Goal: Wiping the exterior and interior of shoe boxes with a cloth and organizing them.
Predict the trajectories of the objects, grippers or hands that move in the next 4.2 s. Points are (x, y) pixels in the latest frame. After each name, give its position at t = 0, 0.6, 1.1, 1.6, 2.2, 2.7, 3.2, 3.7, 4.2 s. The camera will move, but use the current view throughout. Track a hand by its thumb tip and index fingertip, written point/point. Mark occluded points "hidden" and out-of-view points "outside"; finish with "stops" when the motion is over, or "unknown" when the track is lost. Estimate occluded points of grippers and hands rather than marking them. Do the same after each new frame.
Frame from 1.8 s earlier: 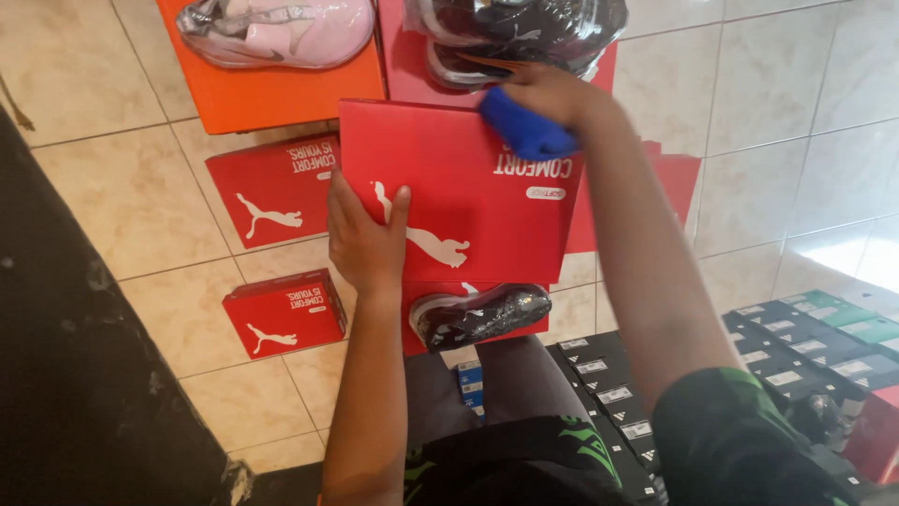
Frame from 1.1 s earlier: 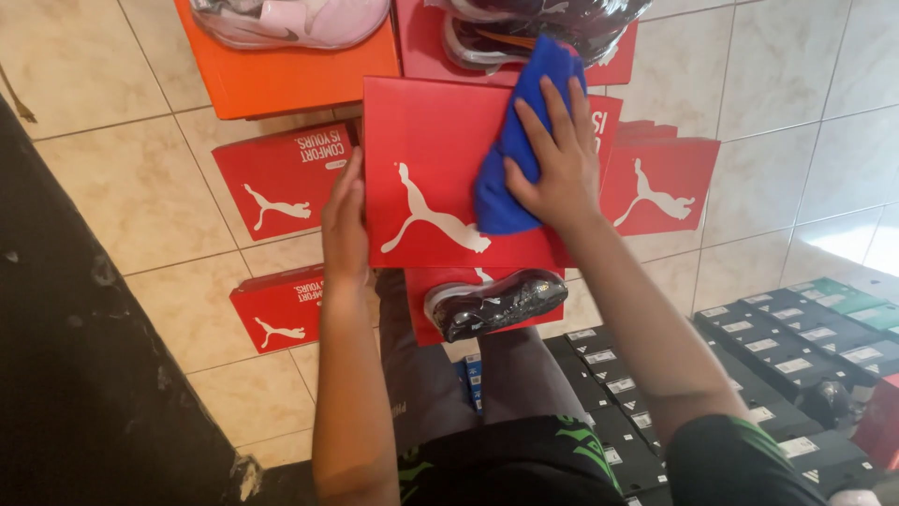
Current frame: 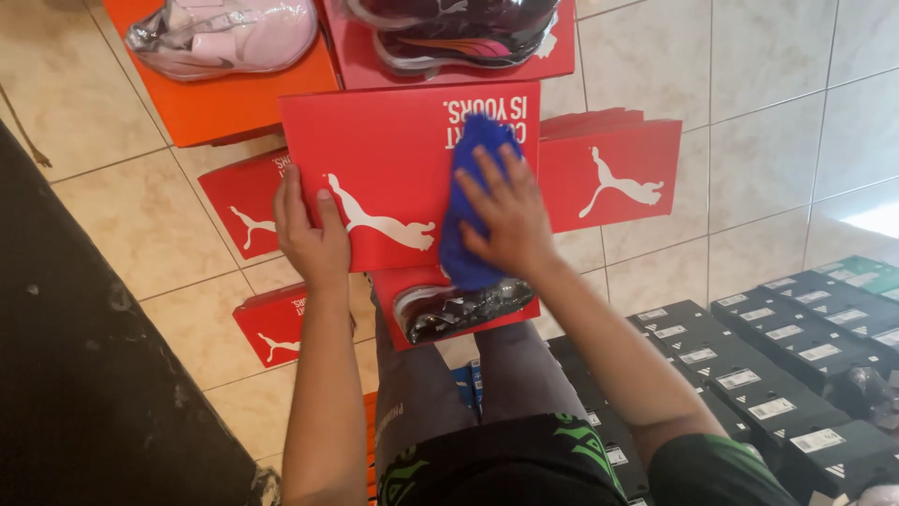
blue cloth: (478, 201) (363, 193) (347, 194) (325, 248) (322, 205) (316, 164) (324, 252) (327, 264) (446, 272)
red Puma shoe box: (414, 177) (427, 175) (435, 174) (418, 189) (425, 186) (411, 195) (403, 199) (405, 209) (408, 208)
left hand: (318, 191)/(290, 168) (347, 203)/(326, 168) (355, 177)/(294, 147) (324, 244)/(309, 200) (345, 217)/(308, 178) (322, 162)/(299, 120) (329, 248)/(317, 209) (308, 252)/(309, 215) (411, 297)/(409, 278)
right hand: (460, 220)/(456, 169) (394, 168)/(366, 127) (391, 172)/(402, 107) (389, 181)/(400, 117) (398, 189)/(415, 119) (391, 191)/(401, 129) (384, 192)/(391, 133) (376, 201)/(378, 143) (382, 190)/(385, 128)

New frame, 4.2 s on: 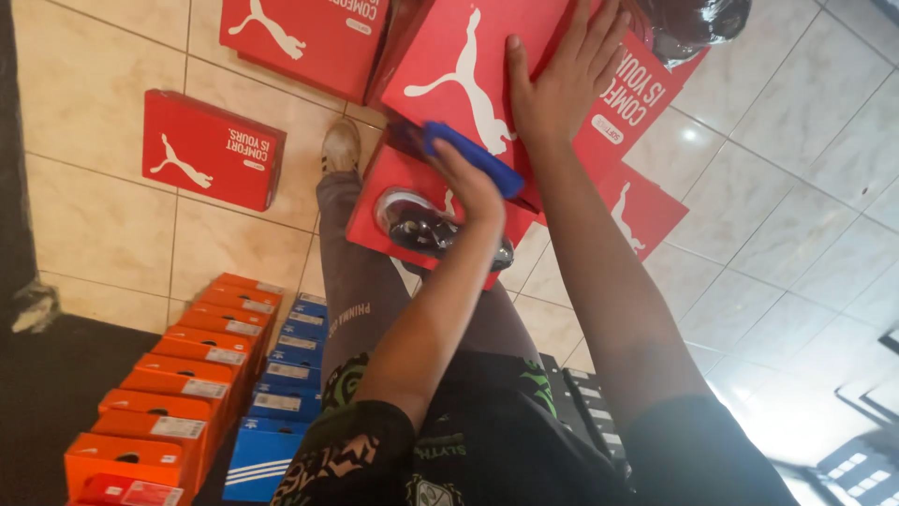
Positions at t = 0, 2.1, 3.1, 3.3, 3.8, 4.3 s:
blue cloth: (471, 157) (528, 188) (467, 146) (378, 46) outside outside
red Puma shoe box: (527, 70) hidden (559, 42) (554, 40) (596, 1) (627, 0)
left hand: (434, 142)/(419, 131) (496, 169)/(520, 139) (401, 68)/(420, 43) (346, 5)/outside outside (532, 59)/(574, 11)

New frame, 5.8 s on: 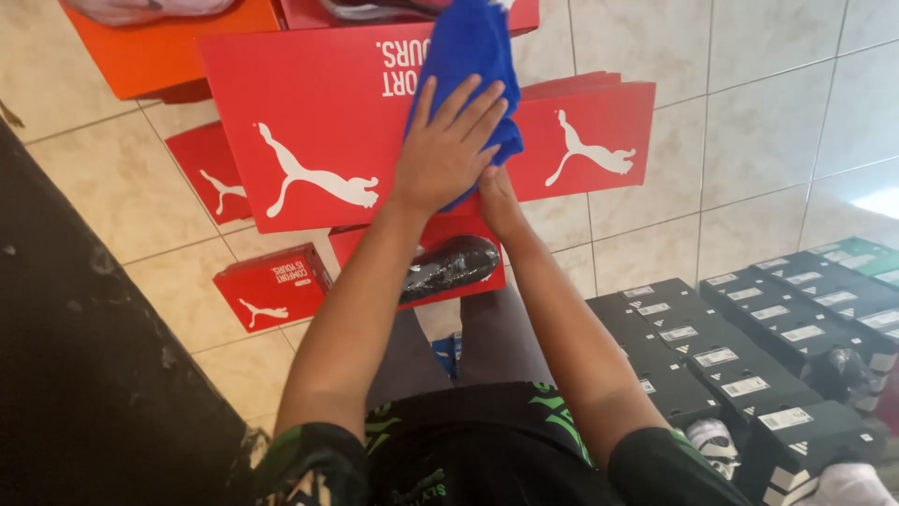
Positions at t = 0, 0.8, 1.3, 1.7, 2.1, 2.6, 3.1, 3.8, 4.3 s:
blue cloth: (468, 87) (210, 179) (198, 319) (346, 350) (483, 271) (415, 249) (404, 241) (382, 264) (368, 272)
red Puma shoe box: (358, 126) (364, 153) (397, 204) (398, 232) (421, 223) (424, 211) (430, 203) (418, 189) (421, 192)
left hand: (495, 142)/(500, 101) (171, 159)/(176, 121) (134, 343)/(150, 300) (299, 373)/(303, 321) (420, 308)/(418, 276) (324, 303)/(337, 279) (337, 288)/(348, 269) (333, 272)/(345, 275) (326, 272)/(341, 270)
right hand: (488, 166)/(478, 135) (480, 195)/(514, 138) (521, 255)/(515, 244) (525, 239)/(519, 232) (470, 287)/(486, 238) (396, 281)/(405, 229) (383, 268)/(384, 223) (378, 299)/(370, 253) (373, 304)/(358, 263)

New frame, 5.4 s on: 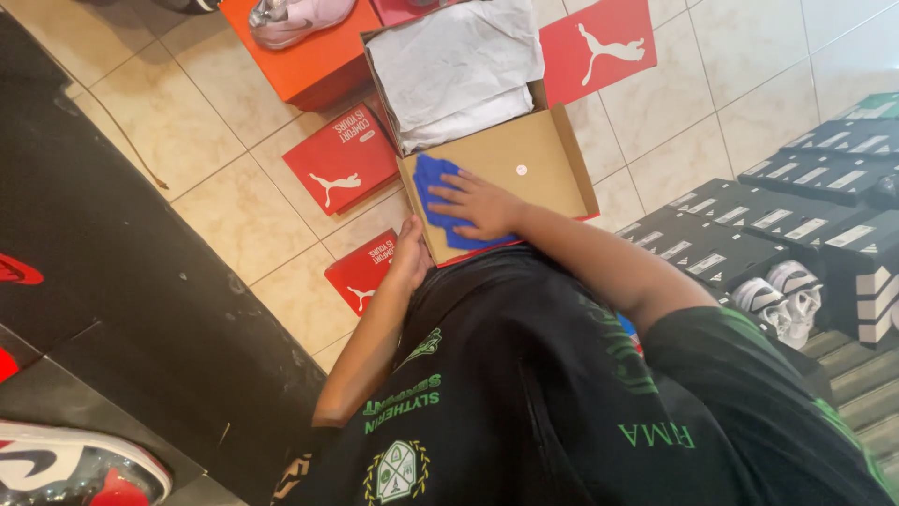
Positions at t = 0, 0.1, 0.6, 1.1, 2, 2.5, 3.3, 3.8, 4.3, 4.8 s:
blue cloth: (448, 200) (476, 189) (443, 202) (445, 185) (508, 157) (498, 173) (505, 149) (507, 153) (491, 181) (437, 195)
right hand: (456, 224)/(433, 199) (483, 219)/(460, 197) (448, 231)/(427, 207) (441, 217)/(425, 186) (490, 183)/(482, 153) (490, 201)/(477, 173) (486, 171)/(481, 142) (492, 179)/(482, 151) (483, 206)/(469, 182) (435, 221)/(418, 194)

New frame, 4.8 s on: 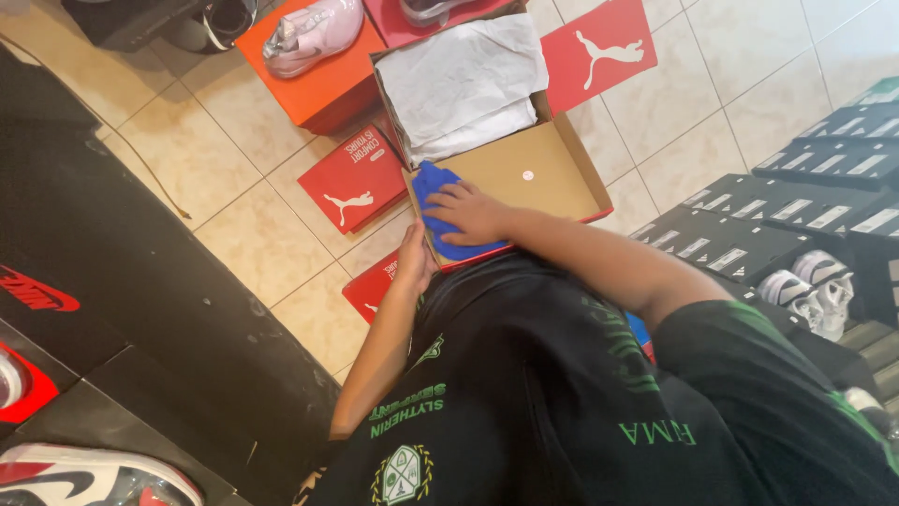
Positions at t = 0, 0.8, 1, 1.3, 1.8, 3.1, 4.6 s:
blue cloth: (445, 211) (500, 175) (657, 135) (612, 135) (564, 162) (605, 254) (476, 250)
red Puma shoe box: (482, 142) (483, 143) (488, 117) (479, 104) (485, 113) (484, 293) (357, 270)
left hand: (418, 217)/(430, 219) (406, 206)/(423, 209) (402, 181)/(418, 181) (403, 136)/(394, 136) (436, 135)/(413, 137) (459, 344)/(452, 335) (395, 298)/(380, 299)
right hand: (445, 237)/(427, 211) (496, 171)/(470, 141) (630, 147)/(600, 113) (605, 103)/(595, 94) (556, 141)/(554, 139) (557, 263)/(538, 244) (427, 245)/(449, 258)

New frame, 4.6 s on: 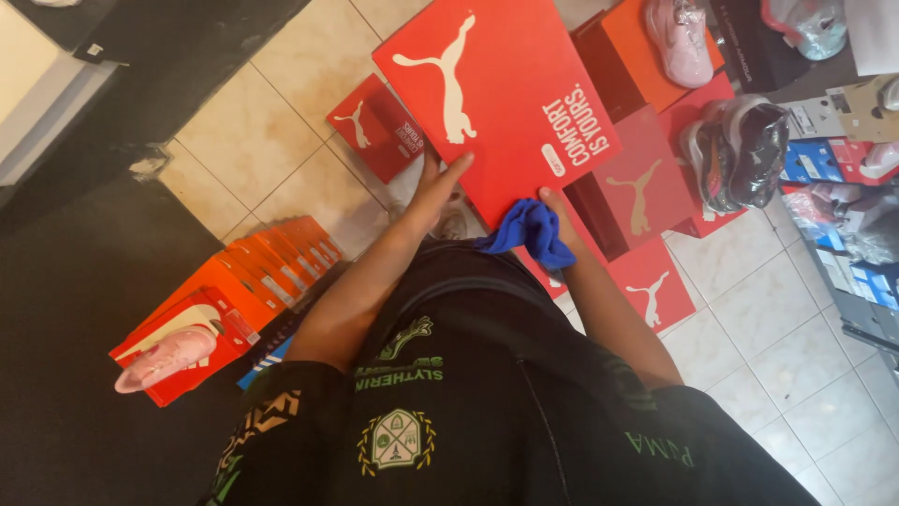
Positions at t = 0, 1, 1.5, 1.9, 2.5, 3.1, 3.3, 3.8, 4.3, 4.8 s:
blue cloth: (530, 232) (537, 213) (536, 193) (528, 199) (532, 218) (529, 240) (506, 238) (412, 193) (393, 201) (378, 222)
red Puma shoe box: (494, 101) (437, 90) (436, 94) (430, 101) (373, 135) (366, 145) (366, 147) (349, 146) (343, 173) (337, 178)
left hand: (472, 148)/(428, 124) (396, 120)/(401, 114) (410, 126)/(387, 126) (404, 135)/(383, 135) (348, 165)/(343, 157) (345, 176)/(339, 170) (345, 179)/(337, 173) (334, 182)/(330, 178) (330, 207)/(326, 204) (323, 204)/(320, 199)
right hand: (533, 182)/(510, 205) (531, 171)/(514, 161) (535, 165)/(516, 152) (537, 174)/(518, 160) (556, 237)/(535, 220) (524, 211)/(507, 195) (503, 202)/(491, 189) (408, 158)/(405, 164) (385, 179)/(386, 180) (379, 202)/(381, 203)

